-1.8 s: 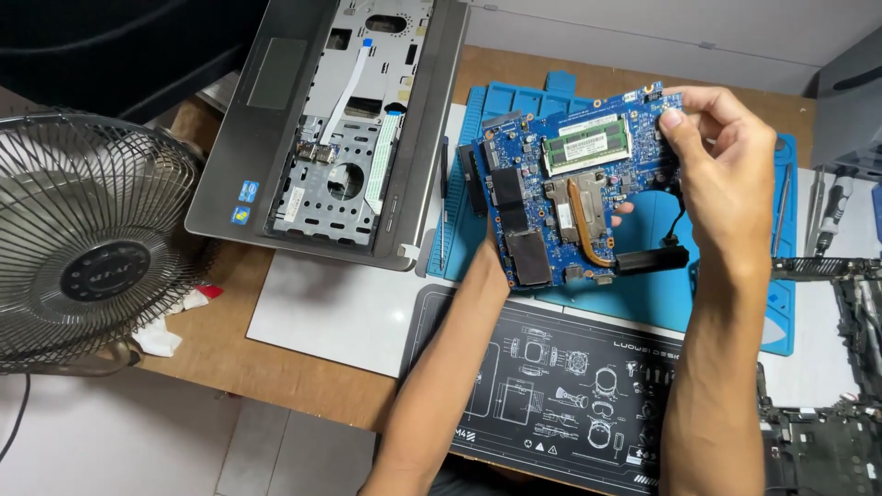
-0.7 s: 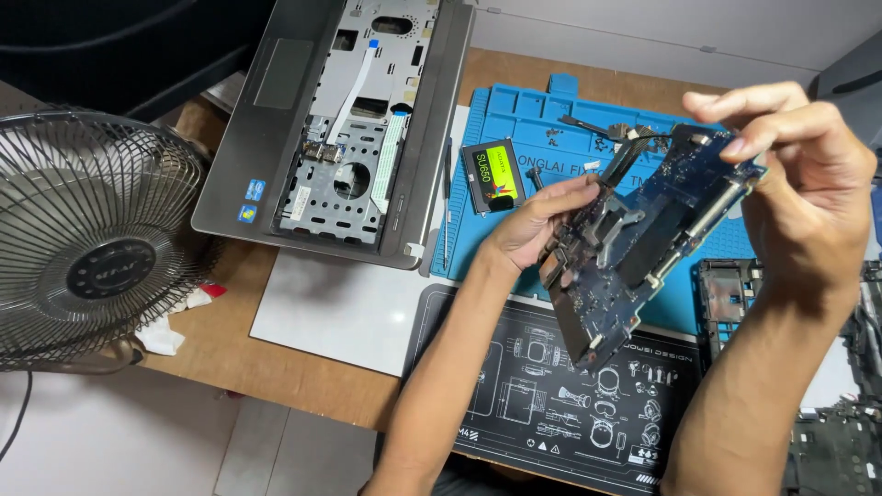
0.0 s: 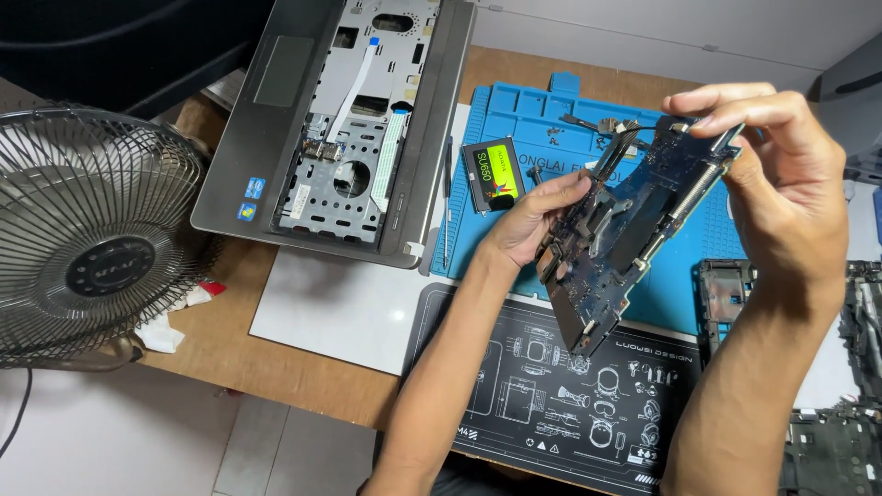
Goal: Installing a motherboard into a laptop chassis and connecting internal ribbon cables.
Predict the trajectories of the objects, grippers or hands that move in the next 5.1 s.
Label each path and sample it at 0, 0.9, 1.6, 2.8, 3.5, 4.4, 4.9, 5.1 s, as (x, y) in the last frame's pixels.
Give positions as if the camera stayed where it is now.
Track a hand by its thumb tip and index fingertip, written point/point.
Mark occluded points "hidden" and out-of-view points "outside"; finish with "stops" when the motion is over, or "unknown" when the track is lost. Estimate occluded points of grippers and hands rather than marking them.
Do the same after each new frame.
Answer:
blue laptop motherboard: (631, 227) (631, 231) (634, 193) (627, 171) (630, 207) (635, 206) (652, 190) (664, 186)
left hand: (587, 188)/(597, 181) (586, 188)/(596, 180) (569, 168)/(577, 159) (544, 150)/(541, 156) (569, 164)/(564, 177) (563, 166)/(577, 156) (531, 144)/(542, 149) (502, 140)/(514, 144)
right hand: (722, 136)/(709, 131) (716, 139)/(702, 132) (735, 110)/(720, 65) (684, 126)/(723, 87) (644, 136)/(667, 94) (674, 133)/(682, 130) (692, 131)/(704, 127) (710, 126)/(720, 120)

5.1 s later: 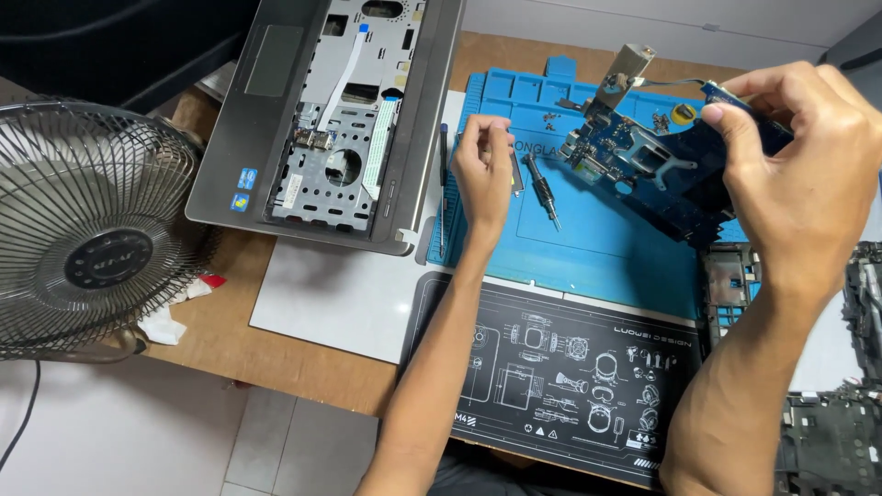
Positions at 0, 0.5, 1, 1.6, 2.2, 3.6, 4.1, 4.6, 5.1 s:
blue laptop motherboard: (666, 169) (677, 177) (674, 182) (676, 179) (674, 181) (668, 184) (681, 183) (677, 179) (673, 178)
black and green ADATA SSD: (513, 171) (493, 149) (490, 150) (495, 148) (512, 130) (352, 144) (344, 154) stops
black and silver precision screwdriver: (543, 190) (543, 190) (543, 190) (543, 190) (543, 190) (543, 190) (543, 190) (556, 201) (564, 219)
left hand: (499, 127)/(512, 130) (533, 150)/(526, 148) (526, 161)/(501, 142) (520, 170)/(508, 137) (535, 152)/(534, 122) (387, 159)/(372, 132) (531, 208)/(555, 188) (526, 201)/(561, 198) (527, 225)/(580, 215)
right hand: (713, 106)/(723, 100) (718, 116)/(733, 110) (720, 115)/(741, 121) (701, 132)/(739, 121) (703, 132)/(732, 119) (716, 136)/(735, 114) (721, 144)/(738, 114) stops

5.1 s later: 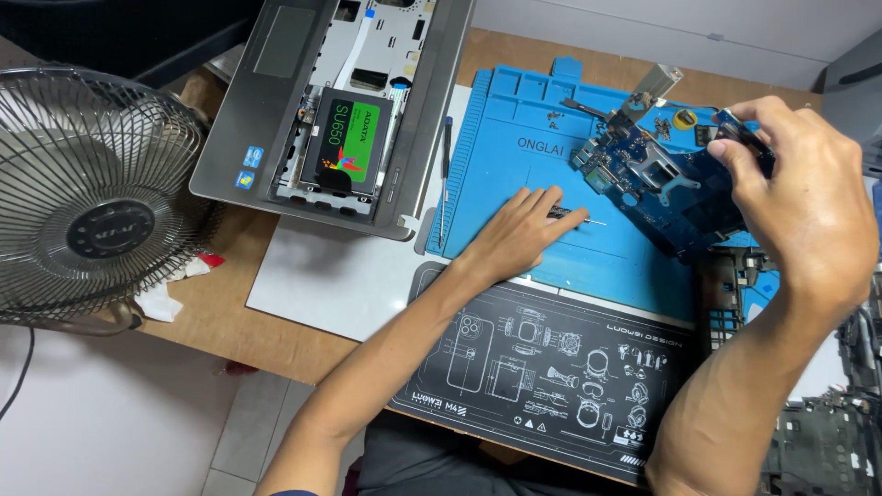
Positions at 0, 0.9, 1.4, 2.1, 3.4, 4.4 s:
black and silver precision screwdriver: (562, 214) (540, 204) (526, 190) hidden (534, 192) (522, 188)
left hand: (526, 220)/(579, 212) (551, 200)/(545, 196) (543, 187)/(521, 210) (542, 187)/(520, 215) (531, 179)/(509, 226) (542, 189)/(513, 218)

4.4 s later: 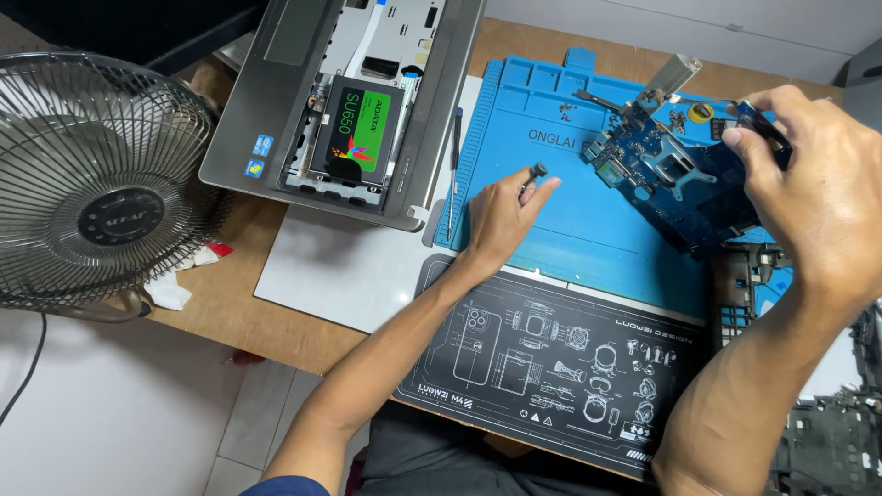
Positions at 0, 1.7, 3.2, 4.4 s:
blue laptop motherboard: (684, 174) (726, 227) (339, 326) (319, 299)
black and silver precision screwdriver: (532, 180) (531, 204) (212, 391) (208, 373)
left hand: (552, 181)/(521, 210) (556, 179)/(534, 200) (255, 362)/(262, 350) (236, 346)/(242, 327)
right hand: (733, 128)/(750, 110) (844, 196)/(866, 194) (356, 263)/(367, 252) (371, 312)/(365, 270)

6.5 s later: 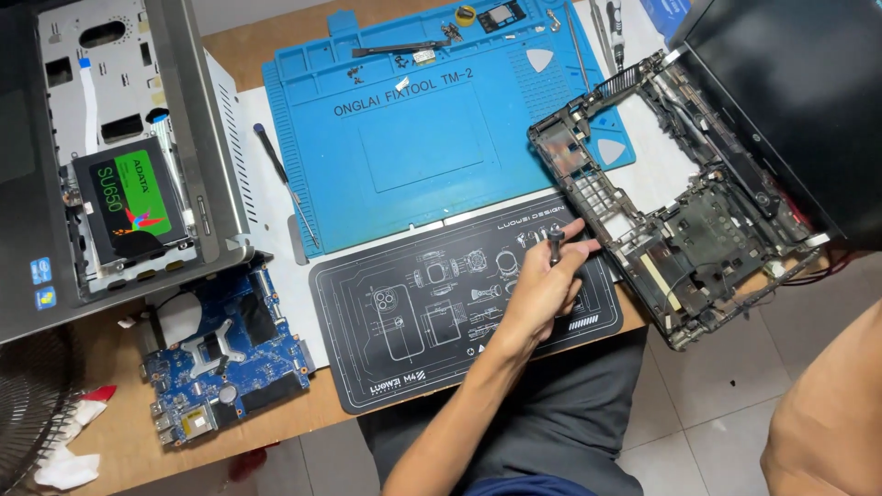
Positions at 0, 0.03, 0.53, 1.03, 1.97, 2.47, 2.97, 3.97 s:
black and silver precision screwdriver: (554, 248) (553, 250) (481, 293) (429, 308) (471, 265) (468, 266) (468, 274) (435, 233)
open laptop chassis with attached screen: (668, 207) (669, 208) (585, 189) (445, 177) stops
left hand: (580, 249)/(583, 225) (581, 252)/(584, 227) (515, 269)/(520, 276) (450, 283)/(479, 300) (480, 264)/(461, 246) (475, 265)/(462, 255) (469, 266)/(459, 253) (448, 240)/(450, 257)

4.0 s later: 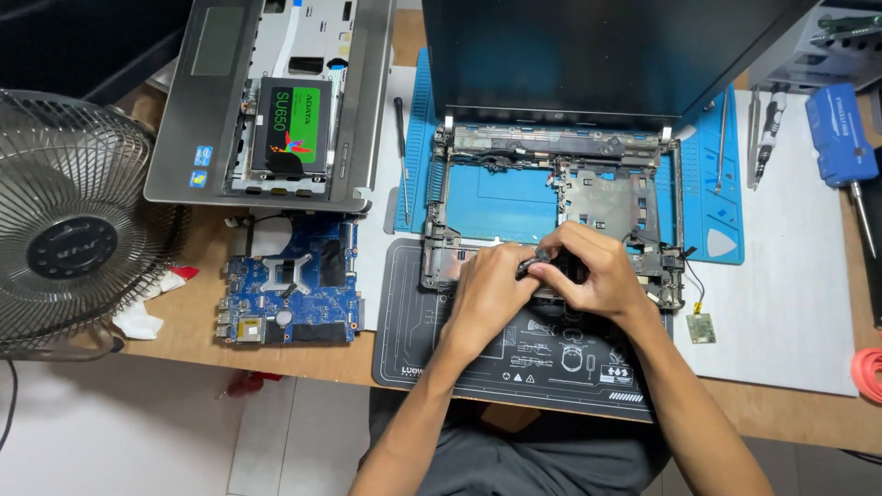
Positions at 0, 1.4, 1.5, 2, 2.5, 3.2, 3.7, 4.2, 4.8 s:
black and silver precision screwdriver: (535, 260) (634, 207) (707, 175) (759, 210) (752, 205) (725, 234) (725, 234) (725, 234) hidden
left hand: (537, 271)/(532, 287) (476, 292)/(477, 276) (473, 293)/(476, 276) (473, 291)/(476, 272) (465, 291)/(469, 271) (467, 293)/(467, 269) (436, 291)/(443, 280) (394, 342)/(377, 319) (284, 369)/(259, 355)
right hand: (531, 264)/(541, 259) (618, 217)/(625, 207) (688, 186)/(685, 178) (753, 215)/(763, 203) (746, 213)/(756, 200) (543, 206)/(540, 194) (398, 229)/(390, 227) (398, 240)/(393, 237) (387, 268)/(386, 261)

